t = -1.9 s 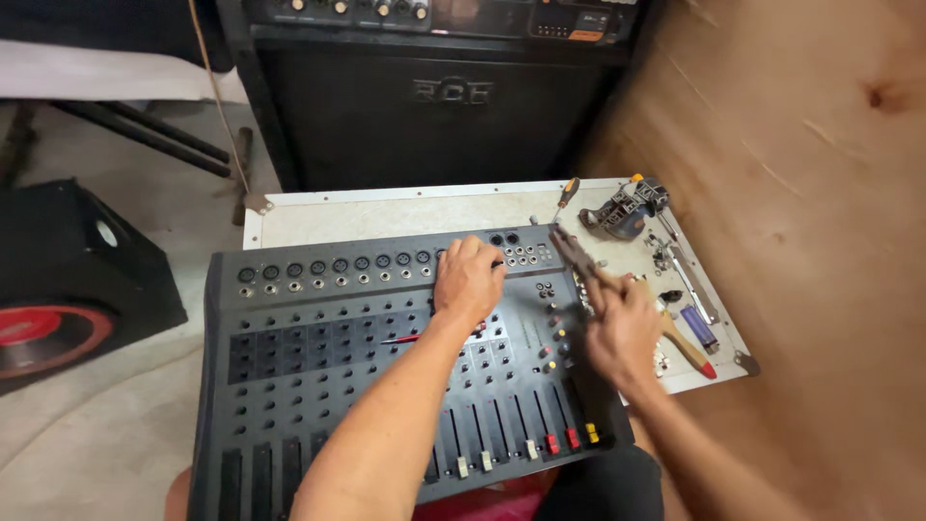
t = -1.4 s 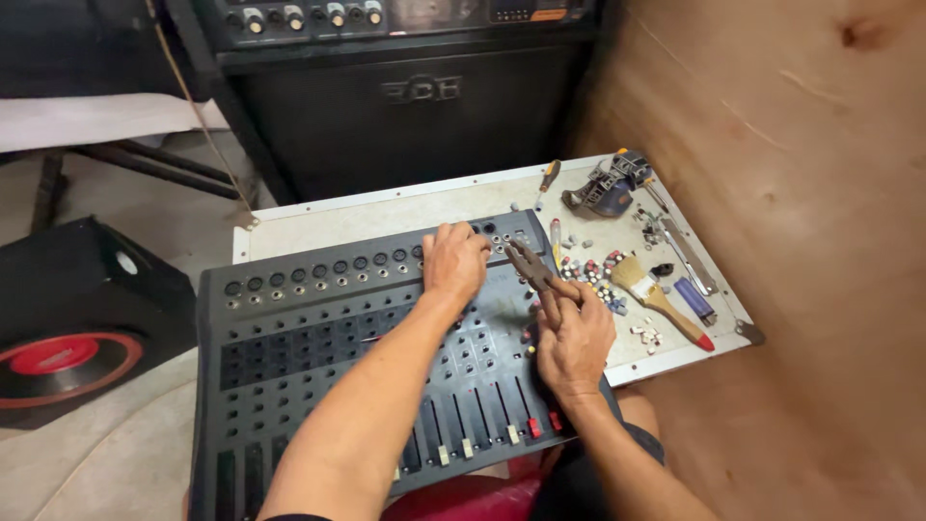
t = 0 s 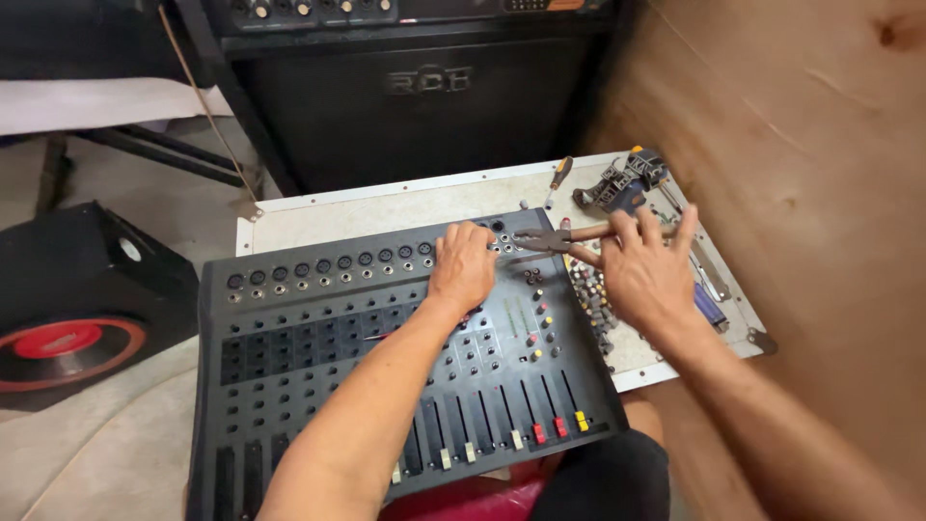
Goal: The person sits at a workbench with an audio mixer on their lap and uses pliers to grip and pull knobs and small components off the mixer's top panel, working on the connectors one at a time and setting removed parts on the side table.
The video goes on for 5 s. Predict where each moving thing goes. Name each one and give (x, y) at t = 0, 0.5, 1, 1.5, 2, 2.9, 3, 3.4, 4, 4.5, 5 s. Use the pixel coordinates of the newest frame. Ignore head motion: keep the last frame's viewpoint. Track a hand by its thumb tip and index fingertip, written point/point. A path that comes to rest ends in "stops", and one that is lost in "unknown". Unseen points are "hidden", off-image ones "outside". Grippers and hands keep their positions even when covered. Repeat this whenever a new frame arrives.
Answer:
rusty metal pliers: (569, 242) (534, 225) (513, 218) (507, 216) (506, 217) (504, 218) (503, 218) (512, 218) (521, 215) (561, 273) (554, 284)
right hand: (608, 262)/(614, 249) (566, 221)/(561, 208) (536, 210)/(545, 181) (514, 222)/(513, 175) (528, 208)/(531, 164) (534, 210)/(517, 171) (525, 212)/(510, 169) (545, 208)/(545, 188) (539, 214)/(560, 175) (577, 308)/(572, 283) (576, 328)/(572, 300)

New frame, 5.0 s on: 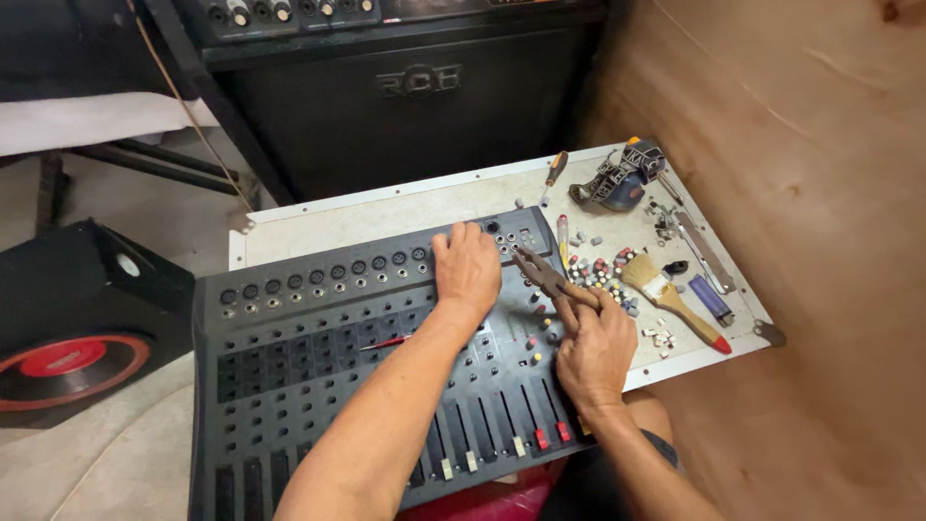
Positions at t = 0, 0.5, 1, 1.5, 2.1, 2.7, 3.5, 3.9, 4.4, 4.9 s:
rusty metal pliers: (553, 285) (557, 280) (511, 291) (537, 264) (528, 229) (514, 222) (508, 222) (589, 259) (560, 283) (564, 283)
right hand: (577, 329)/(572, 301) (559, 349)/(531, 310) (549, 336)/(514, 290) (568, 327)/(536, 296) (557, 231)/(529, 234) (539, 223)/(521, 224) (537, 213)/(540, 197) (597, 312)/(599, 284) (567, 325)/(569, 301) (572, 328)/(575, 300)

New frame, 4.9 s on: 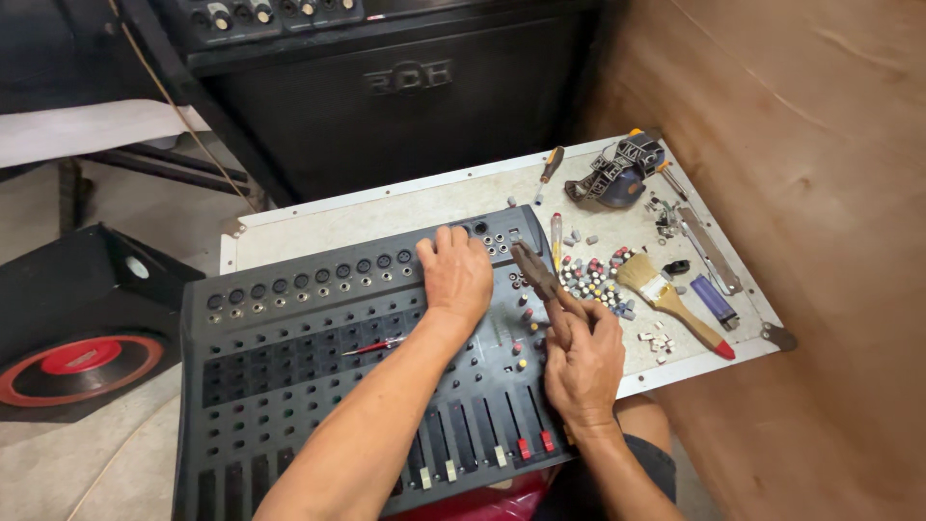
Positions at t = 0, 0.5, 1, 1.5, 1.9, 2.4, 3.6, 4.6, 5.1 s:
rusty metal pliers: (547, 285) (551, 285) (555, 282) (554, 281) (570, 277) stops
left hand: (475, 259)/(472, 251) (477, 255)/(470, 249) (480, 258)/(484, 253) (488, 255)/(473, 247) (473, 257)/(482, 250) (491, 253)/(478, 246) (494, 270)/(489, 258) (471, 257)/(472, 255) (471, 257)/(475, 252)
right hand: (555, 333)/(558, 303) (558, 332)/(562, 307) (559, 331)/(567, 304) (558, 331)/(565, 305) (564, 328)/(577, 300) stops

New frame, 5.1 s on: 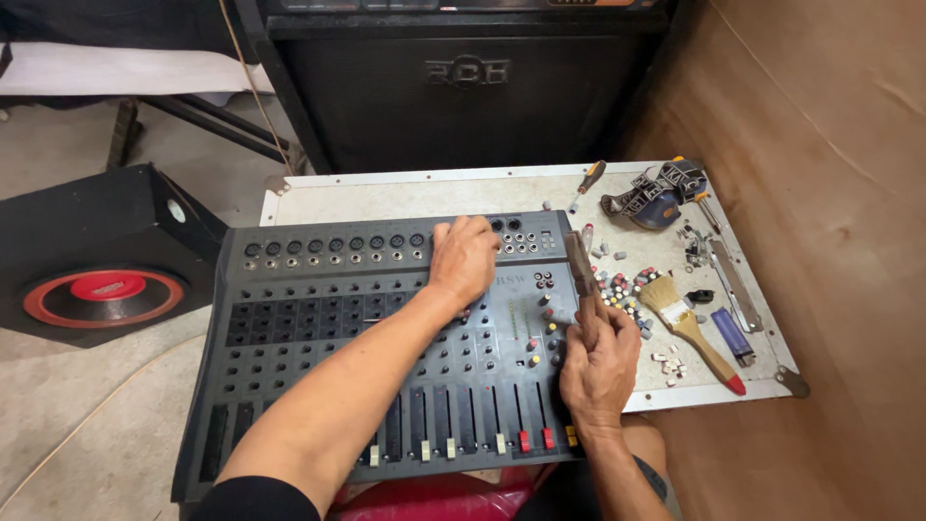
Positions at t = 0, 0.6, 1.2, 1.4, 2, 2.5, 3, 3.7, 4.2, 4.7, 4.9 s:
rusty metal pliers: (584, 281) (578, 267) (562, 238) (552, 236) (528, 221) (536, 222) (533, 224) (569, 213) (593, 274) stops
left hand: (494, 251)/(499, 248) (485, 254)/(487, 240) (482, 253)/(485, 238) (482, 253)/(485, 239) (481, 252)/(484, 238) (481, 252)/(485, 237) (480, 252)/(482, 238) (481, 252)/(483, 238) (483, 257)/(483, 245) (515, 251)/(514, 247) (513, 252)/(510, 246)
right hand: (573, 329)/(588, 311) (594, 323)/(589, 286) (610, 250)/(610, 241) (589, 238)/(583, 225) (538, 221)/(547, 204) (547, 226)/(572, 194) (540, 230)/(565, 211) (619, 239)/(609, 211) (568, 321)/(588, 300) stops

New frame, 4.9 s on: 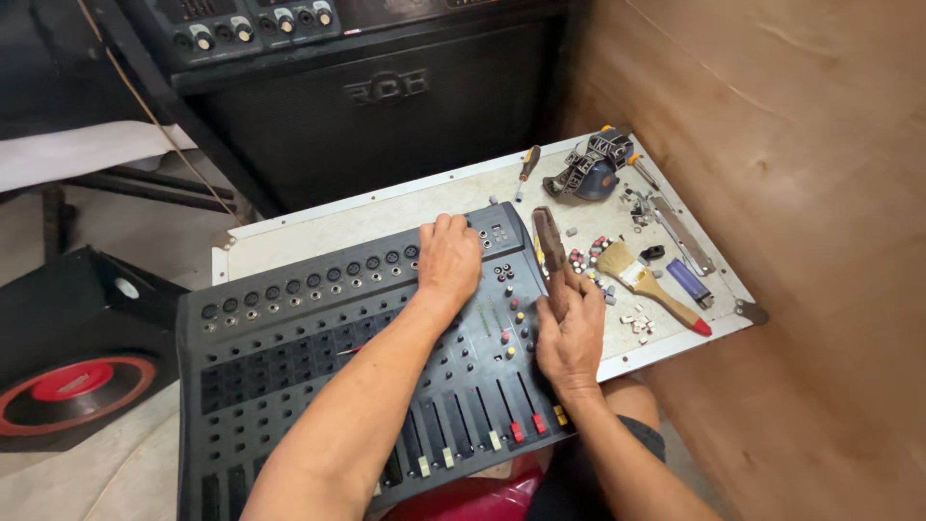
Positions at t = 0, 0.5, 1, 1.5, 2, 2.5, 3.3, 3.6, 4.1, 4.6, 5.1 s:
rusty metal pliers: (553, 253) (553, 255) (556, 254) (556, 255) (559, 253) (558, 254) (542, 235) (534, 233) (522, 227) (507, 226) (490, 224)
left hand: (476, 248)/(472, 243) (472, 248)/(467, 240) (475, 249)/(478, 247) (476, 249)/(470, 242) (474, 249)/(477, 245) (475, 246)/(474, 242) (462, 261)/(457, 233) stops
right hand: (542, 301)/(557, 279) (541, 303)/(553, 284) (543, 300)/(557, 282) (543, 301)/(554, 284) (544, 300)/(557, 283) (545, 300)/(556, 284) (585, 282)/(579, 257) (580, 253)/(546, 235) (567, 229)/(519, 228) (546, 240)/(523, 225) (524, 212)/(516, 191)

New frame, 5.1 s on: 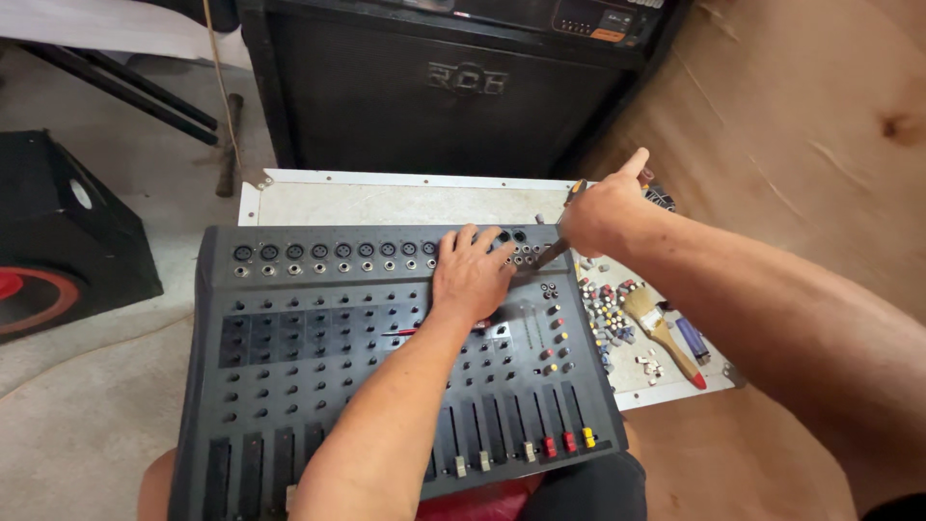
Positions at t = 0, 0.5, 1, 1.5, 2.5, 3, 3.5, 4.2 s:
rusty metal pliers: (558, 247) (555, 251) (557, 243) (565, 269) (594, 290) stops
left hand: (511, 271)/(512, 248) (512, 270)/(512, 248) (511, 269)/(511, 246) (509, 272)/(509, 249) (537, 267)/(536, 264) stops
right hand: (603, 247)/(588, 223) (603, 262)/(603, 245) (597, 243)/(595, 226) (610, 309)/(580, 279) (571, 334)/(593, 311) stops

